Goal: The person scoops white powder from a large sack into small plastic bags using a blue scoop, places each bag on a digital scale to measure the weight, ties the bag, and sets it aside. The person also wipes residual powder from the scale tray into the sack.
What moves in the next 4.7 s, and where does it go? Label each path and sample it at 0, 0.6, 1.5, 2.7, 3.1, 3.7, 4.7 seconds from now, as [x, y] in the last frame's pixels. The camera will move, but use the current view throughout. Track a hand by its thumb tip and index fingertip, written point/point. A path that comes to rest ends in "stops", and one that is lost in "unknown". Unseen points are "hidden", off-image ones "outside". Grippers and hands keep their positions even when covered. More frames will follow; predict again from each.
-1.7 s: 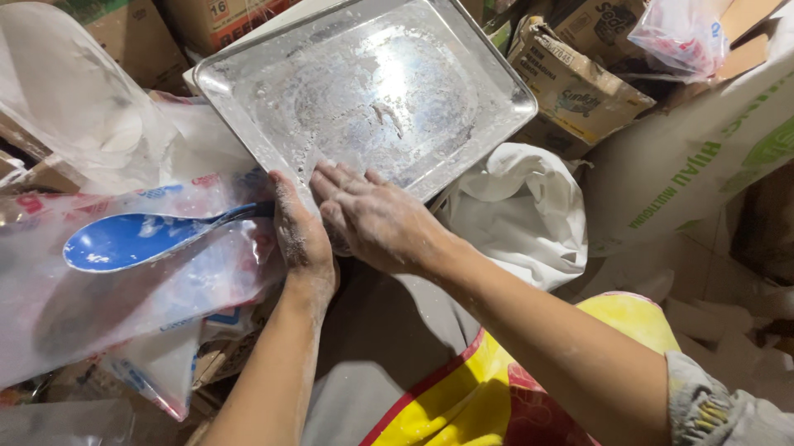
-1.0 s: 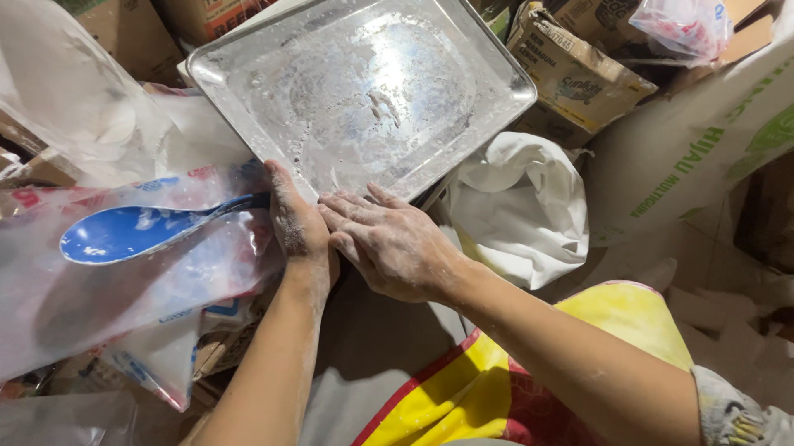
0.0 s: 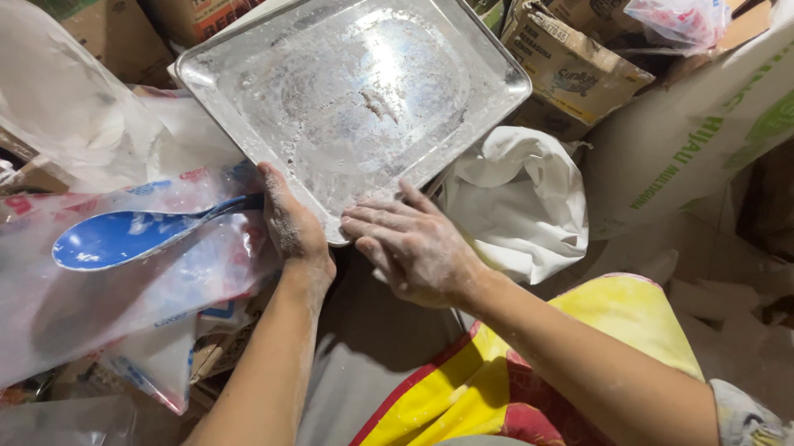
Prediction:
steel scale tray: [354, 97] [357, 99] [357, 103] [357, 101] [360, 102] [358, 99] [364, 109]
left hand: [262, 168]/[276, 155] [264, 172]/[275, 162] [263, 169]/[279, 159] [263, 178]/[282, 167] [265, 177]/[278, 155] [266, 173]/[275, 168] [265, 185]/[275, 178]
right hand: [370, 241]/[350, 226] [437, 136]/[420, 143] [387, 140]/[380, 147] [329, 119]/[330, 95] [268, 157]/[256, 124] [328, 92]/[332, 61] [289, 79]/[296, 46]

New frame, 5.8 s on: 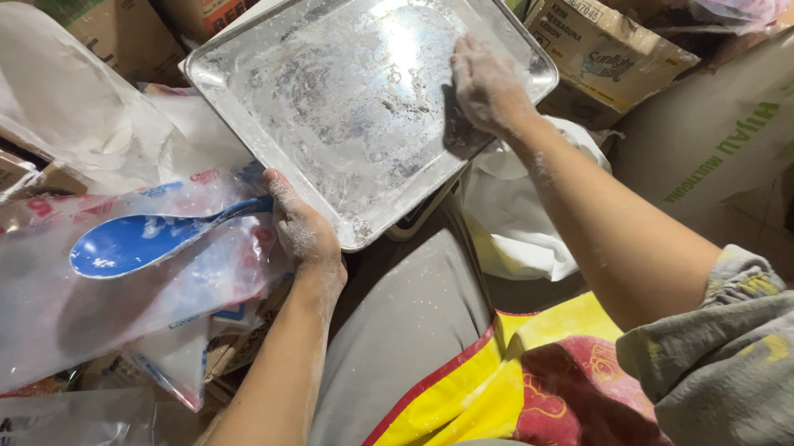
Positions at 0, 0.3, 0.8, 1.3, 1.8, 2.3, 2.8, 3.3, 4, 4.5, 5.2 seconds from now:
steel scale tray: [370, 99] [372, 98] [371, 91] [372, 88] [370, 86] [370, 84] [372, 85] [375, 81] [367, 87] stops
left hand: [269, 175]/[287, 159] [269, 172]/[289, 157] [270, 169]/[289, 154] [273, 168]/[291, 156] [272, 167]/[287, 157] [270, 165]/[283, 153] [270, 164]/[287, 149] [274, 163]/[287, 154] [268, 170]/[283, 158] [272, 169]/[286, 159] [297, 165]/[315, 176]
right hand: [454, 56]/[455, 53] [405, 83]/[412, 106] [478, 85]/[478, 98] [405, 117]/[416, 97] [468, 107]/[472, 133] [423, 125]/[419, 145] [413, 131]/[420, 99] [425, 91]/[428, 61] [434, 77]/[430, 43] [398, 95]/[376, 80] [543, 82]/[531, 72]

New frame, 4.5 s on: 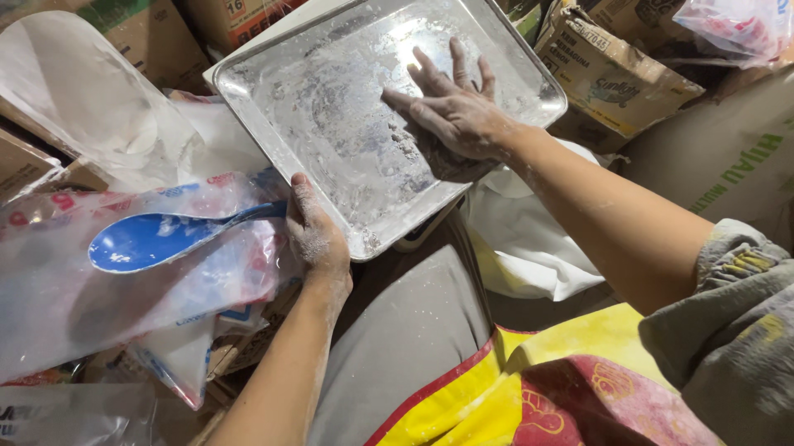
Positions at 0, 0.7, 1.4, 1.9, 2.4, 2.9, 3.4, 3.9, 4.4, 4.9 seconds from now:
steel scale tray: [387, 109] [384, 107] [482, 67] [495, 72] [517, 83] [510, 72] [517, 86] [489, 60] [389, 49] [355, 45]
left hand: [295, 178]/[307, 171] [318, 176]/[333, 187] [497, 168]/[472, 155] [504, 192]/[470, 161] [517, 189]/[487, 157] [507, 173]/[480, 141] [508, 185]/[487, 156] [473, 151]/[448, 132] [334, 109]/[341, 129] [294, 107]/[299, 120]
right hand: [416, 114]/[395, 100] [554, 106]/[543, 96] [565, 162]/[520, 119] [526, 157]/[538, 125] [599, 174]/[593, 160] [568, 209]/[525, 199] [579, 180]/[574, 163] [578, 162]/[559, 160] [475, 110]/[486, 90] [422, 91]/[441, 71]

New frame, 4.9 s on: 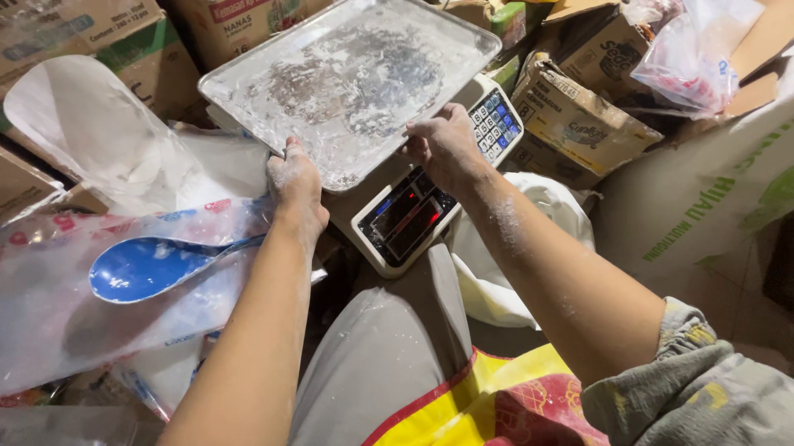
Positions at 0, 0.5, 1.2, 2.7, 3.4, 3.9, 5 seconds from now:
blue plastic spoon: [167, 264] [167, 264] [167, 264] [167, 264] [167, 264] [167, 264] [92, 284]
large translucent white scoop: [97, 134] [97, 134] [97, 134] [146, 137] [141, 154] [109, 165] [109, 165]
left hand: [290, 135]/[294, 148] [286, 133]/[297, 148] [342, 179]/[301, 177] [283, 191]/[252, 148] [263, 185]/[260, 168] [241, 213]/[238, 184] [102, 294]/[87, 277]
right hand: [410, 124]/[429, 107] [404, 124]/[420, 116] [470, 178]/[482, 165] [525, 214]/[526, 208] [526, 217]/[527, 208] [480, 174]/[476, 166] [268, 221]/[275, 210]

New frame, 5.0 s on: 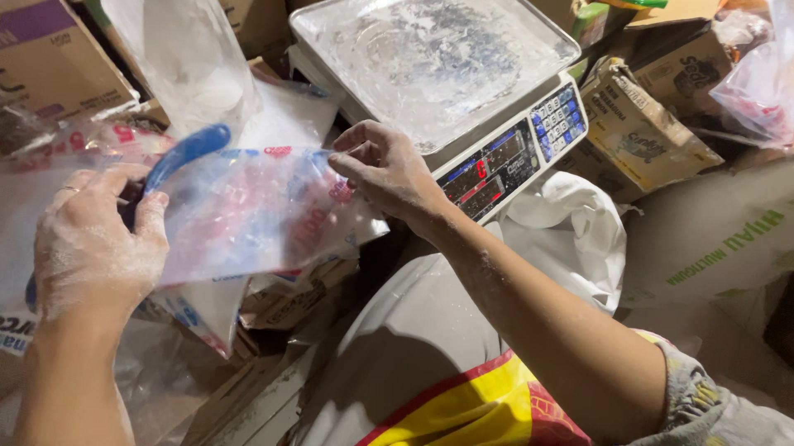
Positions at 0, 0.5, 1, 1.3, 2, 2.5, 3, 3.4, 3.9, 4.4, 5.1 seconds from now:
blue plastic spoon: [146, 188] [176, 227] [175, 191] [199, 185] [216, 158] stops
small clear plastic bag: hidden hidden hidden [68, 411] [39, 417] outside [68, 269] [293, 189] [487, 184] [576, 204] [627, 223]
printed pack of plastic bags: [198, 223] [166, 223] stops
left hand: [162, 198]/[148, 179] [210, 208]/[193, 199] [276, 211]/[261, 179] [216, 294]/[197, 269] [96, 377]/[98, 386] [111, 360]/[85, 335] [171, 297]/[161, 264] [329, 263]/[327, 253] [467, 247]/[478, 242] [538, 268]/[573, 275] [588, 226]/[574, 203]
right hand: [336, 161]/[340, 153] [282, 196]/[295, 172] [310, 158]/[310, 163] [286, 165]/[299, 135] [129, 395]/[120, 362] [66, 398]/[78, 297] [172, 285]/[185, 212] [319, 178]/[339, 158] [477, 155]/[447, 172] [543, 198]/[518, 195] [607, 224]/[621, 204]

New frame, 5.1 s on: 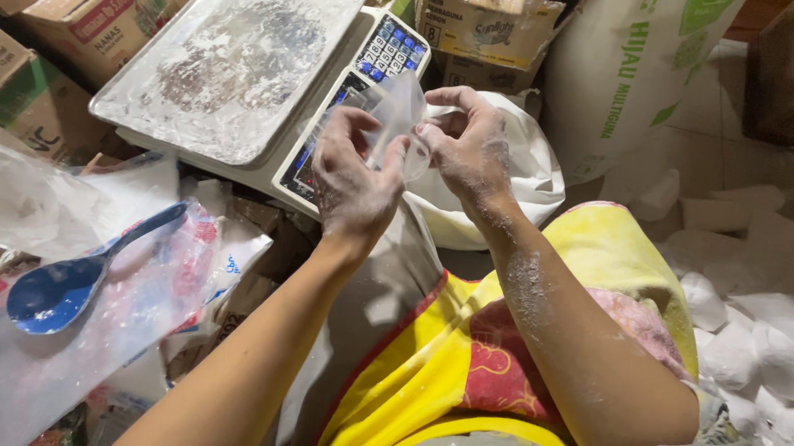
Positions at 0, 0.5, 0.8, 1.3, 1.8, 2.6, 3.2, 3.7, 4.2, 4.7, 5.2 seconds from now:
small clear plastic bag: [395, 124] [426, 103] [458, 110] [474, 124] [472, 139] [474, 78] [478, 103] [347, 17] [161, 57] [94, 88] [94, 88]
left hand: [400, 142]/[374, 128] [421, 105]/[412, 124] [450, 127]/[439, 131] [440, 125]/[443, 136] [423, 111]/[446, 129] [469, 135]/[467, 117] [449, 131]/[447, 113] [334, 59]/[349, 53] [170, 59]/[143, 22] [149, 201]/[143, 184] [110, 270]/[102, 269]
right hand: [422, 129]/[426, 102] [432, 126]/[486, 81] [449, 130]/[483, 100] [512, 116]/[483, 119] [531, 121]/[509, 121] [472, 144]/[490, 116] [519, 137]/[496, 130] [416, 67]/[400, 21] [252, 64]/[257, 40] [165, 133]/[136, 111] [122, 230]/[77, 200]

